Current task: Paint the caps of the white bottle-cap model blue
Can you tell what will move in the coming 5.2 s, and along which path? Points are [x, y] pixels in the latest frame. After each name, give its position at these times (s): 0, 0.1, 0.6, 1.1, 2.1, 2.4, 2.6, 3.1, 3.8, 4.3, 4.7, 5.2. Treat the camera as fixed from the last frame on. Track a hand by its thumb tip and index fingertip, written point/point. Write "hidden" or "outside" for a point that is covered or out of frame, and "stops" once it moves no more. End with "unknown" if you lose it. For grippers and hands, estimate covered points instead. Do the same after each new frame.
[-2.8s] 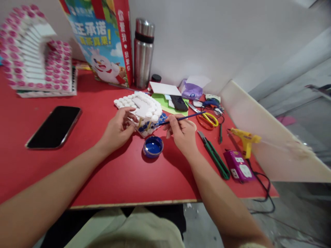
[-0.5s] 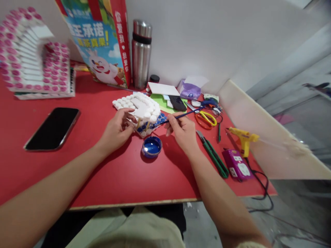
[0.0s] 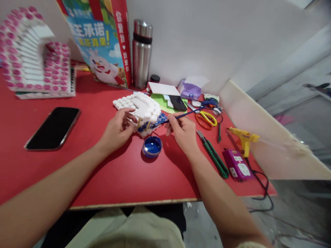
blue paintbrush: [179, 116] [180, 116] [178, 117] [176, 117] [181, 116] [180, 116] [183, 116] [186, 114] [185, 115] [186, 115] [181, 117] [180, 117]
left hand: [135, 126]/[135, 112] [135, 126]/[135, 112] [136, 126]/[135, 112] [136, 126]/[135, 112] [136, 126]/[135, 112] [136, 126]/[135, 112] [133, 124]/[132, 111] [78, 132]/[61, 108] unknown

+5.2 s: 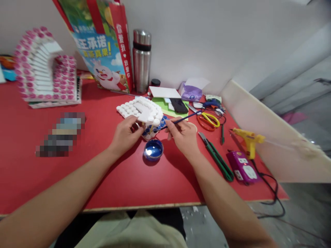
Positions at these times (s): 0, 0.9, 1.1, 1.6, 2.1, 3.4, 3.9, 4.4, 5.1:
right hand: [166, 119]/[167, 126] [170, 117]/[170, 125] [169, 117]/[169, 124] [164, 120]/[164, 125] [166, 119]/[166, 125] [167, 119]/[167, 125] [169, 119]/[169, 126] [168, 119]/[169, 125] [179, 112]/[181, 123]

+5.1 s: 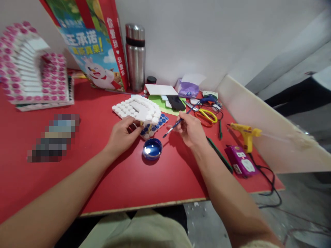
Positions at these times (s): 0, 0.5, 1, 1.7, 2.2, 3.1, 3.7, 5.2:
blue paintbrush: [182, 119] [173, 119] [173, 120] [188, 116] [186, 115] [181, 117] [185, 116] [174, 125]
white bottle-cap model: [141, 113] [133, 115] [133, 114] [131, 112] stops
left hand: [143, 126]/[141, 128] [143, 128]/[139, 132] [145, 129]/[144, 127] [139, 125]/[137, 125] [140, 125]/[138, 127] [138, 124]/[136, 126] [139, 124]/[131, 125] [136, 124]/[127, 135]
right hand: [177, 109]/[179, 120] [172, 108]/[174, 118] [172, 109]/[173, 118] [186, 101]/[184, 116] [185, 102]/[183, 114] [179, 110]/[176, 117] [183, 109]/[181, 119] [156, 132]/[160, 140]

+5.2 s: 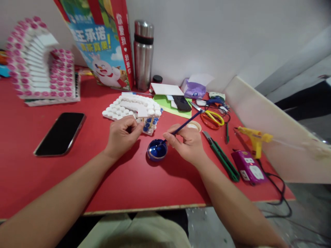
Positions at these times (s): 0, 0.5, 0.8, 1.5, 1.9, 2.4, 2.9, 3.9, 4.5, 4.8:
blue paintbrush: [182, 127] [188, 121] [193, 116] [193, 106] [185, 113] [181, 113] stops
right hand: [163, 133]/[166, 142] [182, 113]/[182, 123] [185, 110]/[182, 117] [190, 92]/[185, 109] [176, 108]/[174, 117] [169, 113]/[167, 120] [168, 113]/[167, 120] [168, 113]/[167, 120] [170, 112]/[169, 120] [170, 112]/[170, 119]

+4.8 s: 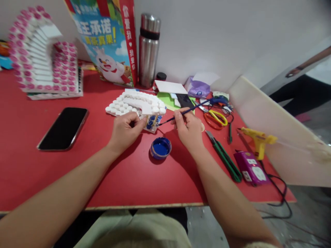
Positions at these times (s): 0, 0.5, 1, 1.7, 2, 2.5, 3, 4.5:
blue paintbrush: [186, 112] [187, 112] [183, 112] [185, 112] [184, 112] [181, 113] [180, 114] [185, 112]
right hand: [176, 110]/[174, 117] [175, 109]/[173, 116] [173, 111]/[171, 117] [174, 110]/[173, 117] [171, 111]/[171, 118] [169, 113]/[167, 118] [168, 113]/[166, 119] [173, 111]/[172, 118]

